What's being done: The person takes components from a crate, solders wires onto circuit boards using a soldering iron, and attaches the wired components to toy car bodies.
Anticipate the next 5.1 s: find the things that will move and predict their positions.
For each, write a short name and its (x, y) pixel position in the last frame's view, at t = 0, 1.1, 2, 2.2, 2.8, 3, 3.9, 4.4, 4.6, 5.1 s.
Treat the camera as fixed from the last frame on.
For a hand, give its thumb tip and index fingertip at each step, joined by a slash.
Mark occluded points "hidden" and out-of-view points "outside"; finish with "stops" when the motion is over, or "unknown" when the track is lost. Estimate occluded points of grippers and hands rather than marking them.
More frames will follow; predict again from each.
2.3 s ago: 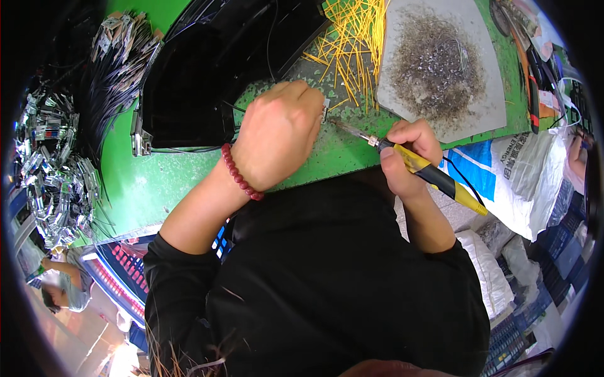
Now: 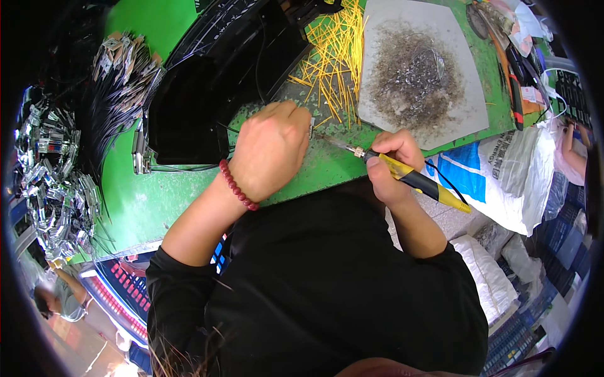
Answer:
yellow and black soldering iron: (402, 172) (401, 173) (396, 171) (397, 171) (409, 176) (400, 189) (345, 165) (303, 150) (296, 135) (445, 110)
black toy car body: (219, 83) (219, 83) (219, 83) (219, 83) (219, 83) (219, 83) (219, 83) (219, 83) (241, 47) (292, 76)
small circuit board with wires: (311, 126) (311, 126) (311, 126) (312, 125) (311, 120) (307, 121) (288, 122) (321, 102) (337, 92) (386, 67)
chrome toy car light piece with wires: (141, 153) (141, 153) (141, 153) (141, 153) (141, 153) (141, 153) (141, 153) (141, 153) (141, 153) (128, 143)
left hand: (300, 129)/(297, 129) (300, 130)/(296, 130) (300, 129)/(297, 129) (300, 129)/(297, 129) (301, 125)/(297, 127) (298, 125)/(289, 128) (277, 127)/(275, 124) (214, 129)/(230, 114) (209, 145)/(213, 114) (173, 120)/(185, 104)
right hand: (367, 158)/(378, 150) (365, 159)/(377, 152) (359, 161)/(369, 151) (359, 160)/(369, 151) (376, 156)/(392, 141) (367, 166)/(381, 152) (327, 143)/(325, 130) (258, 136)/(257, 118) (234, 123)/(239, 86) (394, 74)/(430, 47)

